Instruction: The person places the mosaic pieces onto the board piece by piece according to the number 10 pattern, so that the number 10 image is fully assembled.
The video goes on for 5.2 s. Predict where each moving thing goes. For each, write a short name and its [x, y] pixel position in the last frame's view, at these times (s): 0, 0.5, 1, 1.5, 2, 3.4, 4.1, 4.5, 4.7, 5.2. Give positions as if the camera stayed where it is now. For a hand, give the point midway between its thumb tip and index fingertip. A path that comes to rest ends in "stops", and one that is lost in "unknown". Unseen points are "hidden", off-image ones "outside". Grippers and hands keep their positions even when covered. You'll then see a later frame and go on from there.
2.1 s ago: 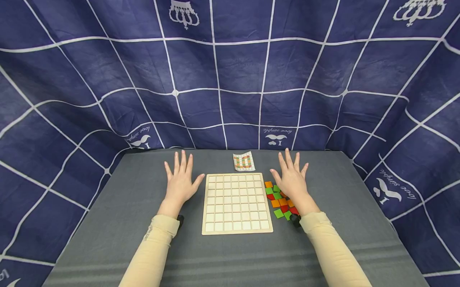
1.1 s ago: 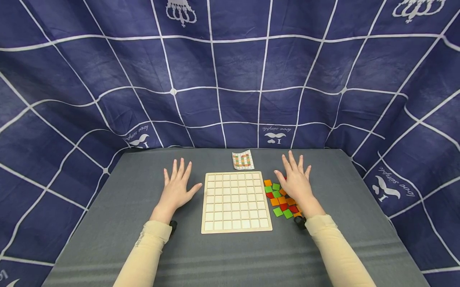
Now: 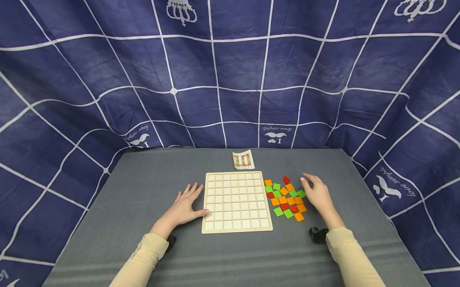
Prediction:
green square mosaic tile: [302, 194] [302, 194] [301, 193] [300, 192] [291, 184] [212, 184] stops
right hand: [303, 177] [303, 191] [302, 194] [302, 195] [292, 184] [210, 183] [210, 184] [233, 176] [252, 175] [288, 180]

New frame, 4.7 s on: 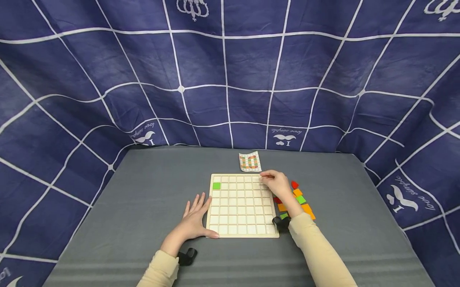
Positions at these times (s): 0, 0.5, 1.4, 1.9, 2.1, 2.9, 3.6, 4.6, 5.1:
orange square mosaic tile: [297, 192] [297, 192] [297, 192] [294, 187] [285, 185] [234, 185] [225, 185] stops
right hand: [259, 178] [297, 185] [298, 196] [296, 188] [286, 185] [233, 185] [222, 185] [238, 181] [280, 179]

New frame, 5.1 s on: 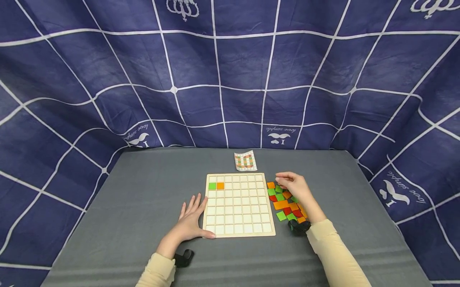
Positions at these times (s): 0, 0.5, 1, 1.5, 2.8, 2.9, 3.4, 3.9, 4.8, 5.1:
green square mosaic tile: [295, 199] [295, 199] [295, 198] [294, 199] [237, 189] [233, 189] [222, 190] [220, 193] stops
right hand: [275, 178] [294, 194] [295, 201] [295, 201] [237, 189] [232, 189] [221, 190] [219, 192] [238, 186] [262, 184]

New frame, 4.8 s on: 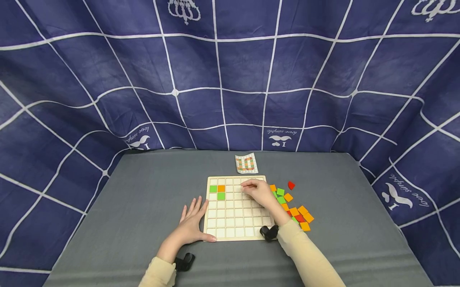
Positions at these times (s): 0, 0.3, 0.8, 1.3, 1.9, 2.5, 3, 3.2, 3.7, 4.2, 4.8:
orange square mosaic tile: [308, 218] [308, 218] [308, 218] [308, 218] [308, 217] [309, 215] [292, 204] [279, 201] [248, 200] [230, 200] [221, 202]
right hand: [240, 189] [263, 187] [297, 198] [306, 214] [309, 221] [309, 218] [292, 206] [280, 203] [248, 201] [228, 201] [218, 203]

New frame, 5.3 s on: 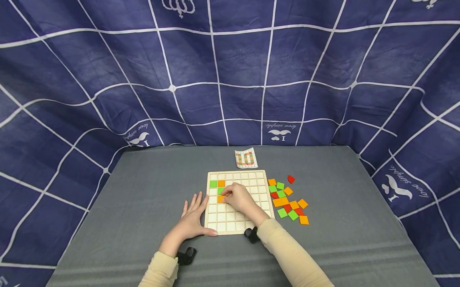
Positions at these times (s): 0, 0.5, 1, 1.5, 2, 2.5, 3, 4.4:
orange square mosaic tile: [303, 203] [303, 203] [303, 203] [303, 203] [303, 203] [302, 204] [301, 205] [270, 198]
right hand: [218, 200] [234, 193] [273, 192] [300, 198] [302, 206] [302, 207] [301, 208] [270, 198]

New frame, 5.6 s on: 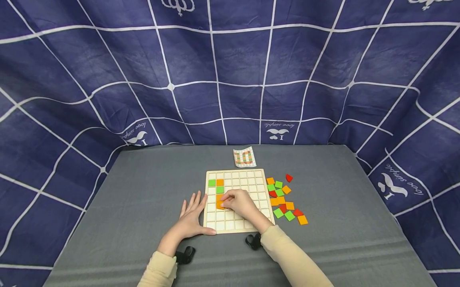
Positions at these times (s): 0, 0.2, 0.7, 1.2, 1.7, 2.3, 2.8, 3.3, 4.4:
orange square mosaic tile: [290, 206] [290, 206] [290, 206] [290, 206] [290, 206] [290, 206] [290, 206] [290, 206] [290, 196]
right hand: [217, 206] [217, 207] [218, 206] [236, 196] [274, 191] [288, 201] [288, 207] [289, 209] [288, 197]

